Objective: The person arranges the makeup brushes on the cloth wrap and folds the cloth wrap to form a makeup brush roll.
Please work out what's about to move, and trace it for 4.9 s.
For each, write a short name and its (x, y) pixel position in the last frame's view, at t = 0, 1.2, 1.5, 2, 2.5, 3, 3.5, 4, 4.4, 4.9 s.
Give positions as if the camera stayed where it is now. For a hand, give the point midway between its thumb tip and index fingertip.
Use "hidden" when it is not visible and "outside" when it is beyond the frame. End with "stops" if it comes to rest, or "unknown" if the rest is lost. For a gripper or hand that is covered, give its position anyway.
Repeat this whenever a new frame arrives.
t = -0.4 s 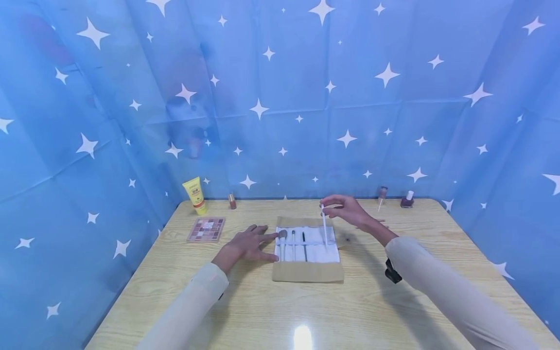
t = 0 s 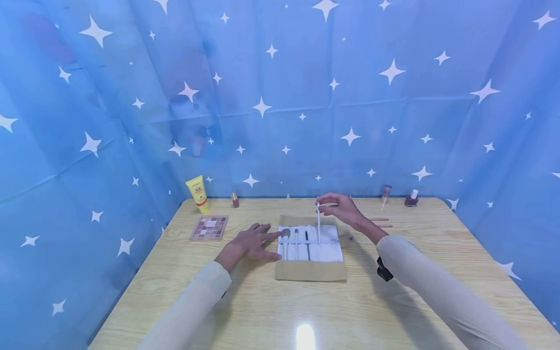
white makeup brush: (318, 224) (317, 235) (318, 240) (318, 245) stops
right hand: (325, 204) (322, 218) (323, 224) (323, 232) (325, 237) (327, 238) (330, 237) (348, 225) (369, 216) (386, 218)

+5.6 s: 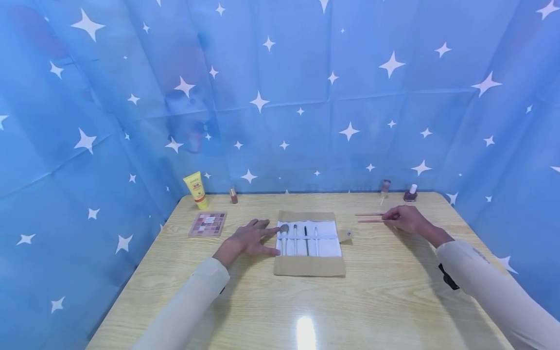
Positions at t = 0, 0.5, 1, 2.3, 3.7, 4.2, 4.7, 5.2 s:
thin pink makeup brush: (373, 222) (374, 223) (371, 223) (335, 220) (325, 234) (326, 241) stops
right hand: (391, 221) (393, 221) (389, 215) (342, 206) (330, 221) (331, 227) (332, 231) (332, 235)

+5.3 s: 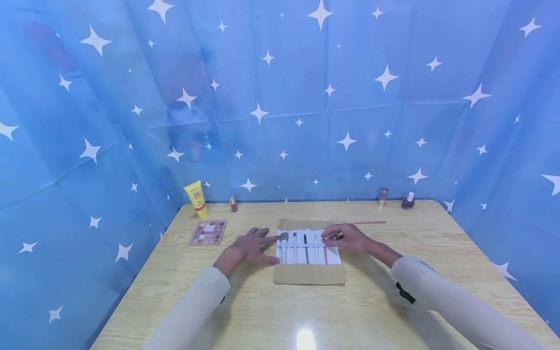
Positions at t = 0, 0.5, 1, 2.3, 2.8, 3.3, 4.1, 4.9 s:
thin rose-gold makeup brush: (370, 222) (370, 222) (370, 222) (369, 221) (370, 222) (373, 231) (367, 230) (345, 228)
right hand: (332, 241) (341, 232) (360, 215) (385, 222) (387, 225) (393, 229) (378, 210) (350, 211)

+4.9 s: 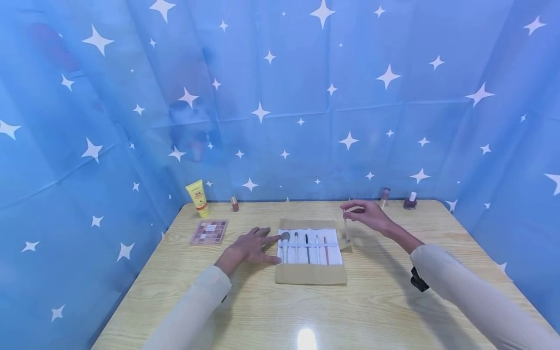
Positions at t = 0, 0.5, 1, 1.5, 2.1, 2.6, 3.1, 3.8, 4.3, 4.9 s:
white makeup brush: (318, 249) (318, 249) (318, 249) (318, 249) (318, 249) (318, 249) (318, 249) (319, 243) (316, 240) (314, 238)
thin pink makeup brush: (326, 251) (326, 251) (326, 251) (326, 251) (326, 251) (326, 251) (326, 251) (326, 241) (324, 235) (316, 231)
thin rose-gold makeup brush: (347, 227) (334, 227) (332, 231) (332, 240) (333, 249) (333, 252) (334, 252) (333, 239) (330, 234) (316, 227)
right hand: (351, 211) (340, 212) (338, 217) (337, 227) (339, 237) (339, 242) (339, 245) (335, 257) (344, 260) (349, 249)

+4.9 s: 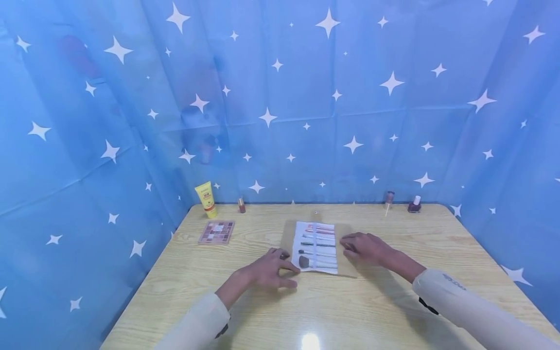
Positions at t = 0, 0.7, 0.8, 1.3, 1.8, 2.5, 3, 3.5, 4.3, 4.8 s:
thin pink makeup brush: (320, 232) (318, 233) (318, 235) (323, 243) (321, 246) hidden hidden hidden hidden hidden
thin rose-gold makeup brush: (320, 228) (318, 229) (318, 231) (323, 240) (323, 242) hidden hidden hidden hidden hidden
left hand: (305, 278) (298, 269) (297, 268) (294, 256) (298, 252) (301, 254) (300, 243) (301, 244) (319, 233) (323, 235)
right hand: (353, 251) (351, 270) (351, 266) (352, 251) (346, 250) (347, 255) (344, 244) (330, 243) stops

